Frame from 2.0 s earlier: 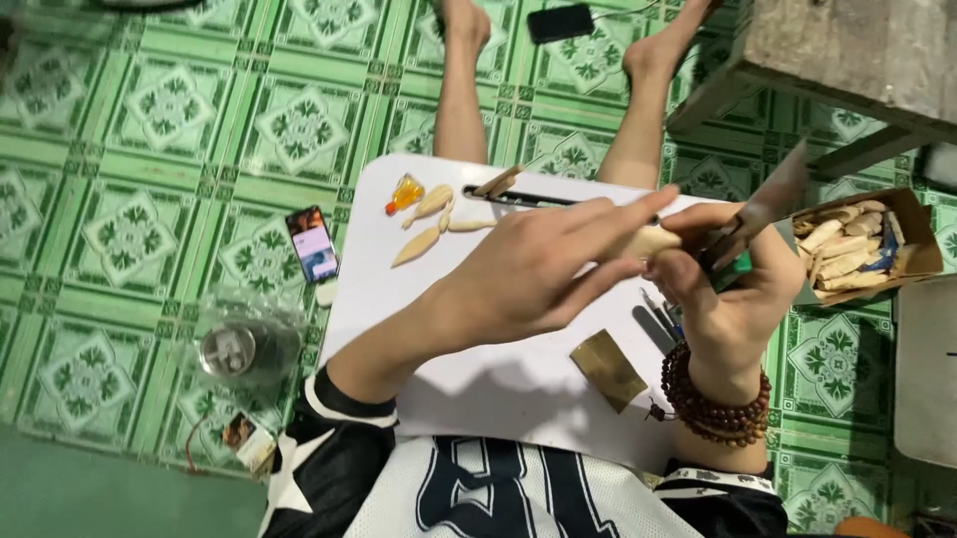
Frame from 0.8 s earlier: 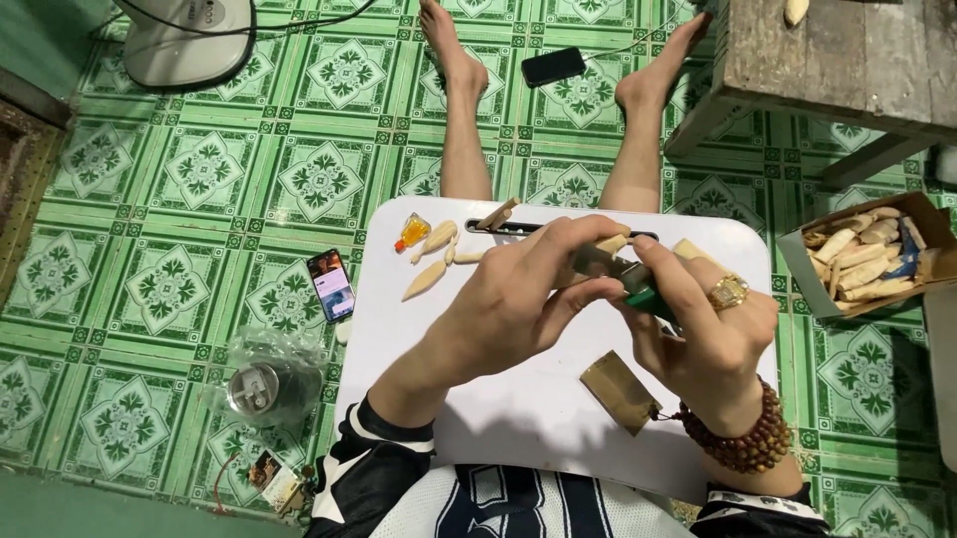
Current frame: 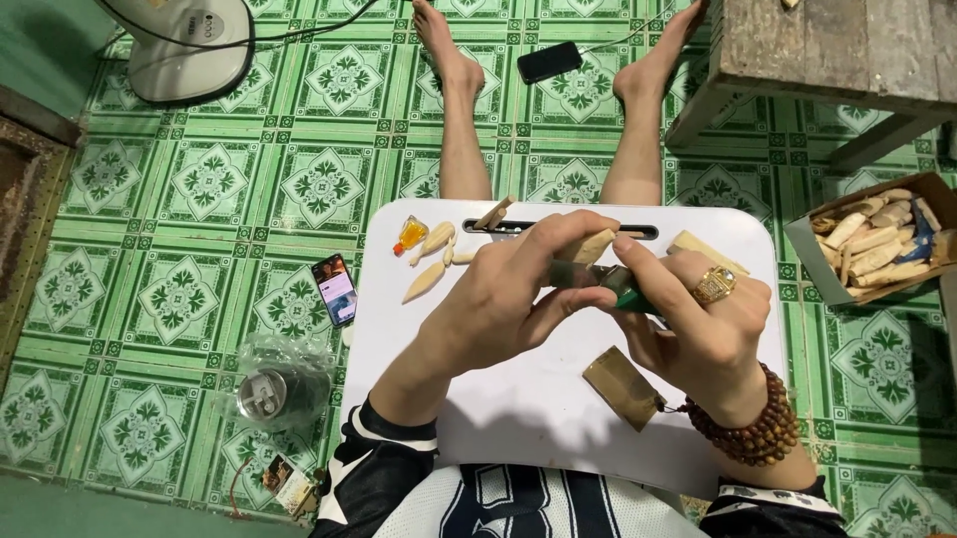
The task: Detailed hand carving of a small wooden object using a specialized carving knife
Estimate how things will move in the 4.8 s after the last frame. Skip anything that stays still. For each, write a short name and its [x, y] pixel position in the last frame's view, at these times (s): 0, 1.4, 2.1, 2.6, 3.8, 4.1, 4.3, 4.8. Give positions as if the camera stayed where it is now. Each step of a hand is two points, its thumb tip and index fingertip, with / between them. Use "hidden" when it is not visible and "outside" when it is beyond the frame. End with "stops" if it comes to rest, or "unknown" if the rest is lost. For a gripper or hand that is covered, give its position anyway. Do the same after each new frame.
pale tapered wooden carving: [591, 248] [582, 245] [598, 241] [586, 268] [586, 260] [577, 254] [571, 236] [594, 252]
green-handled carving knife: [610, 281] [670, 268] [616, 280] [639, 267] [626, 275] [666, 259] [697, 255] [715, 270]
left hand: [609, 301]/[601, 228] [567, 280]/[606, 186] [606, 287]/[609, 205] [618, 282]/[623, 226] [618, 288]/[617, 236] [618, 282]/[598, 223] [588, 258]/[587, 188] [616, 293]/[597, 217]
right hand: [619, 302]/[623, 235] [648, 283]/[668, 230] [620, 303]/[625, 239] [637, 287]/[646, 225] [629, 295]/[637, 232] [648, 272]/[677, 214] [666, 274]/[698, 215] [665, 270]/[679, 244]

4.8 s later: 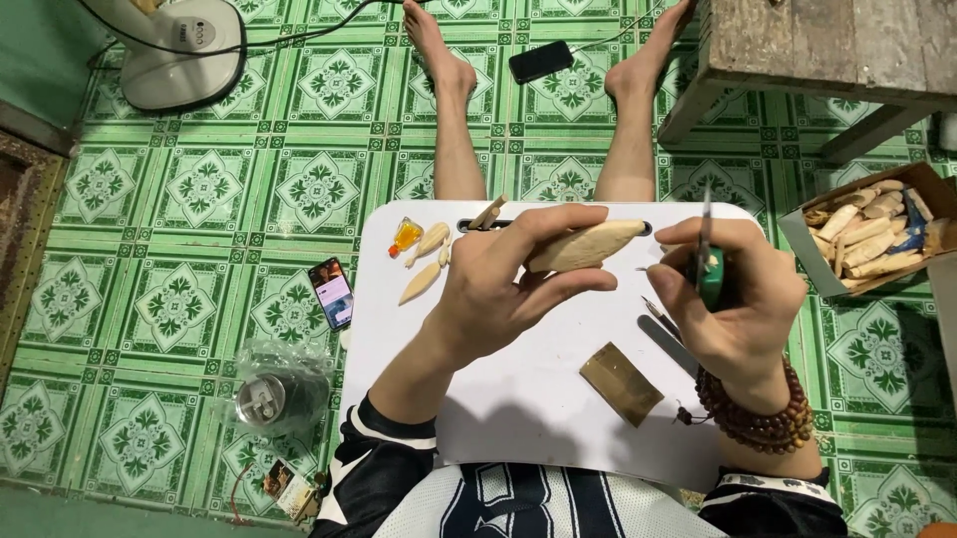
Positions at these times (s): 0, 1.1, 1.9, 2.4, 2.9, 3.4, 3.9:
pale tapered wooden carving: [586, 245] [601, 272] [561, 229] [581, 224] [588, 239] [591, 249] [635, 281]
green-handled carving knife: [707, 262] [710, 277] [637, 280] [612, 276] [607, 285] [616, 274] [718, 260]
left hand: [609, 285]/[588, 210] [619, 301]/[634, 245] [568, 272]/[609, 193] [596, 299]/[586, 173] [598, 298]/[598, 199] [604, 282]/[612, 214] [628, 312]/[652, 218]
right hand: [657, 263]/[671, 236] [653, 280]/[660, 269] [607, 300]/[627, 245] [611, 289]/[625, 227] [608, 319]/[624, 227] [604, 299]/[643, 218] [658, 285]/[649, 245]

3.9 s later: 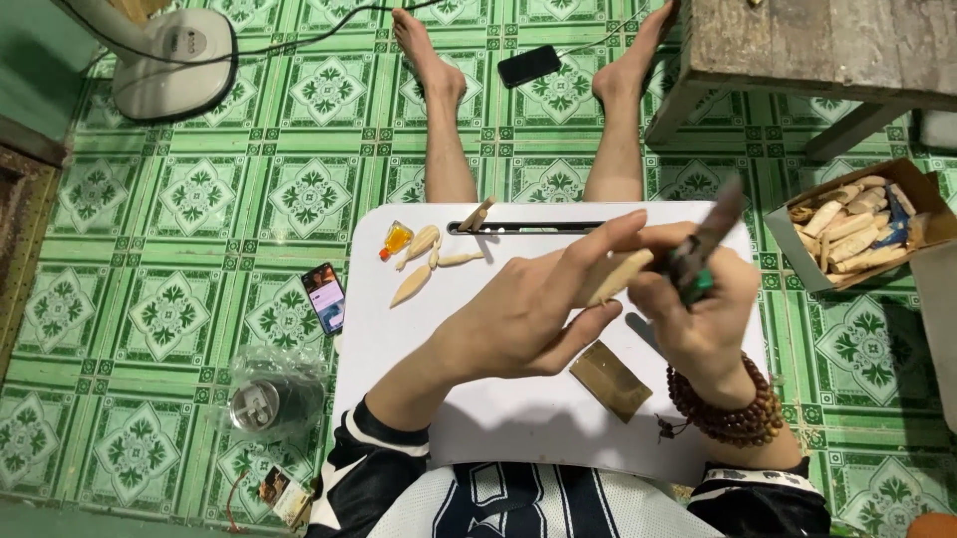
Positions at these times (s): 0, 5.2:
pale tapered wooden carving: [618, 278] [634, 243]
green-handled carving knife: [698, 256] [775, 222]
left hand: [612, 308]/[632, 216] [511, 505]/[522, 499]
right hand: [641, 281]/[633, 243] [693, 218]/[665, 233]

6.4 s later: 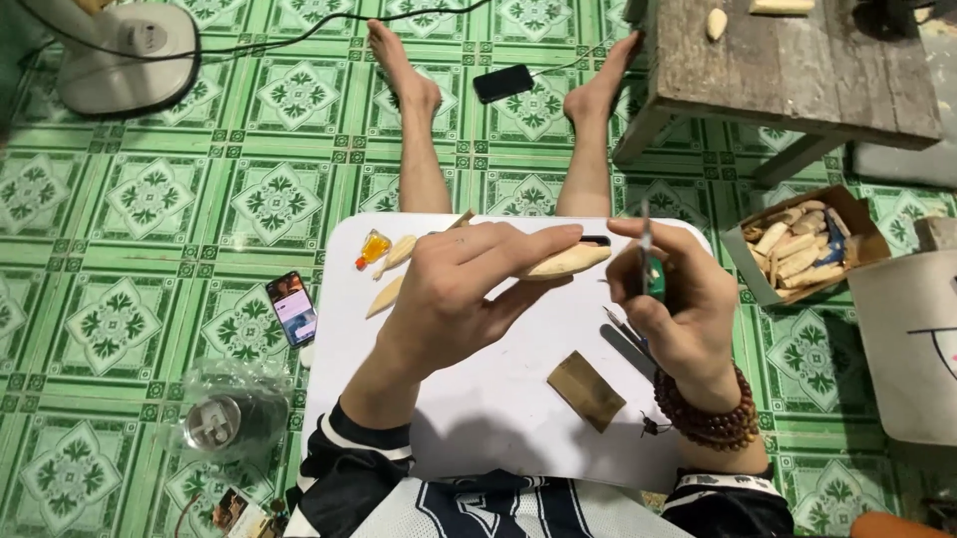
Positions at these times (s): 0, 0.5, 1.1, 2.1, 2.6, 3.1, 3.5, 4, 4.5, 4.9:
pale tapered wooden carving: [565, 262] [545, 243] [556, 252] [550, 248] [563, 256] [560, 255] [565, 258] stops
green-handled carving knife: [652, 266] [635, 280] [609, 295] [604, 296] [593, 296] [587, 297] [588, 295] [595, 292] [585, 291] [585, 292]
left hand: [568, 269]/[584, 234] [533, 257]/[554, 211] [535, 270]/[561, 220] [542, 275]/[550, 198] [534, 285]/[555, 227] [572, 305]/[579, 225] [575, 305]/[574, 236] stops
right hand: [626, 298]/[615, 220] [624, 311]/[610, 259] [595, 320]/[597, 271] [589, 315]/[594, 270] [581, 304]/[591, 261] [591, 319]/[592, 257] [589, 311]/[594, 254] [590, 304]/[601, 251] stops

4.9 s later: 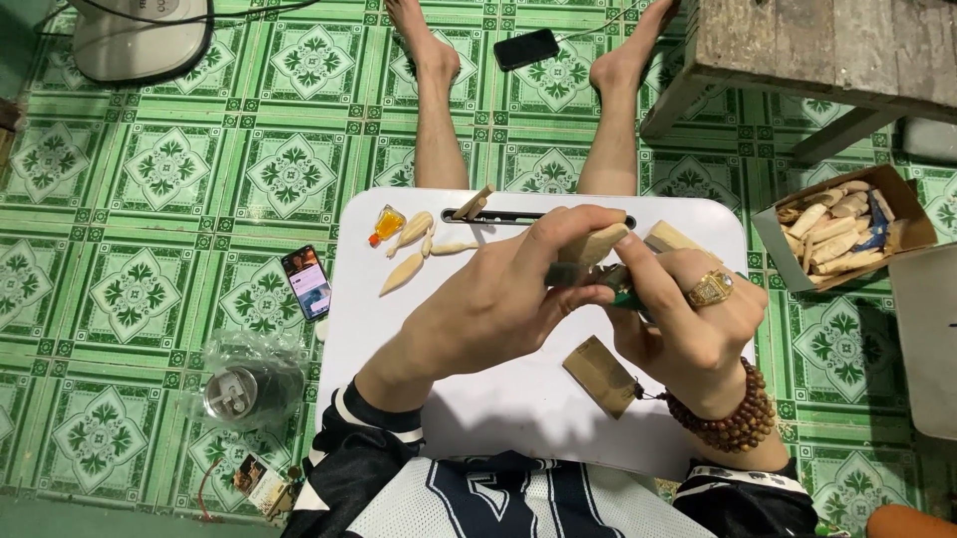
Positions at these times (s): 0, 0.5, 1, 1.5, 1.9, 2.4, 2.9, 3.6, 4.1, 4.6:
pale tapered wooden carving: [598, 244] [607, 248] [605, 249] [616, 251] [606, 247] [613, 254] [607, 235] [597, 263] [564, 289] [535, 251]
green-handled carving knife: [610, 281] [619, 287] [618, 282] [636, 283] [626, 289] [622, 287] [622, 269] [642, 290] [633, 265] [578, 286]
left hand: [604, 300]/[608, 217] [614, 299]/[621, 213] [612, 298]/[615, 225] [624, 304]/[628, 235] [624, 314]/[628, 204] [617, 307]/[621, 240] [617, 285]/[619, 211] [617, 290]/[625, 250] [609, 294]/[618, 283] [591, 264]/[579, 257]
right hand: [609, 295]/[625, 237] [618, 301]/[630, 239] [614, 299]/[632, 240] [632, 308]/[650, 237] [632, 331]/[640, 242] [615, 313]/[634, 242] [626, 300]/[631, 231] [609, 316]/[620, 252] [760, 247]/[687, 175] [816, 390]/[769, 134]

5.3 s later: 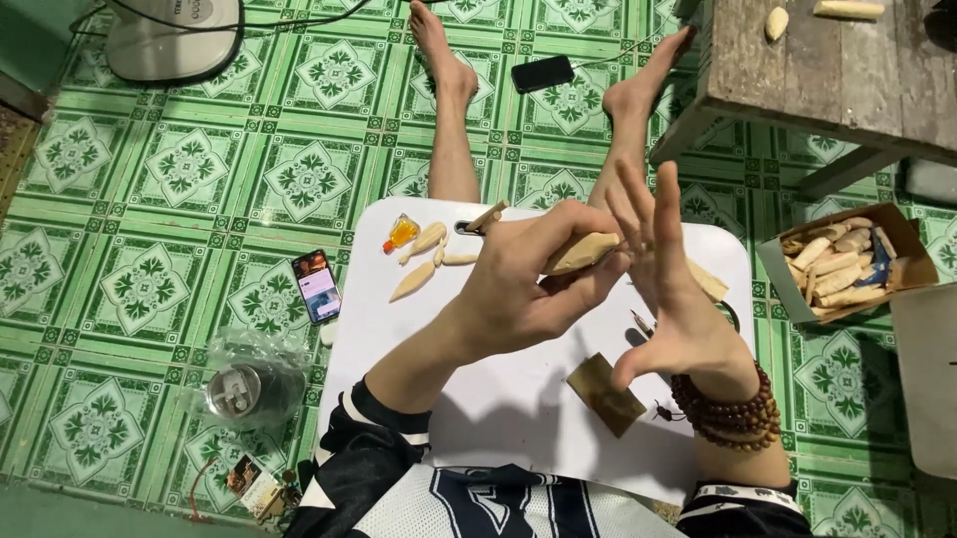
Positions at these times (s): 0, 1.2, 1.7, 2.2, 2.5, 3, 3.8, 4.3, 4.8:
pale tapered wooden carving: [583, 253] [607, 238] [618, 257] [616, 283] [614, 287] [621, 286] [600, 263] [623, 256] [623, 260]
green-handled carving knife: hidden [705, 278] [636, 294] [629, 311] [624, 316] [627, 313] [679, 298] [637, 295] [638, 296]
left hand: [619, 264]/[615, 241] [598, 250]/[638, 209] [630, 309]/[646, 240] [632, 333]/[648, 268] [625, 341]/[647, 274] [630, 331]/[652, 270] [611, 287]/[636, 231] [627, 312]/[637, 242] [624, 312]/[628, 245]
right hand: [627, 381]/[663, 172] [686, 296]/[683, 238] [636, 320]/[654, 251] [629, 338]/[646, 273] [635, 343]/[644, 282] [628, 331]/[645, 278] [671, 321]/[685, 268] [643, 327]/[660, 262] [649, 327]/[656, 264]

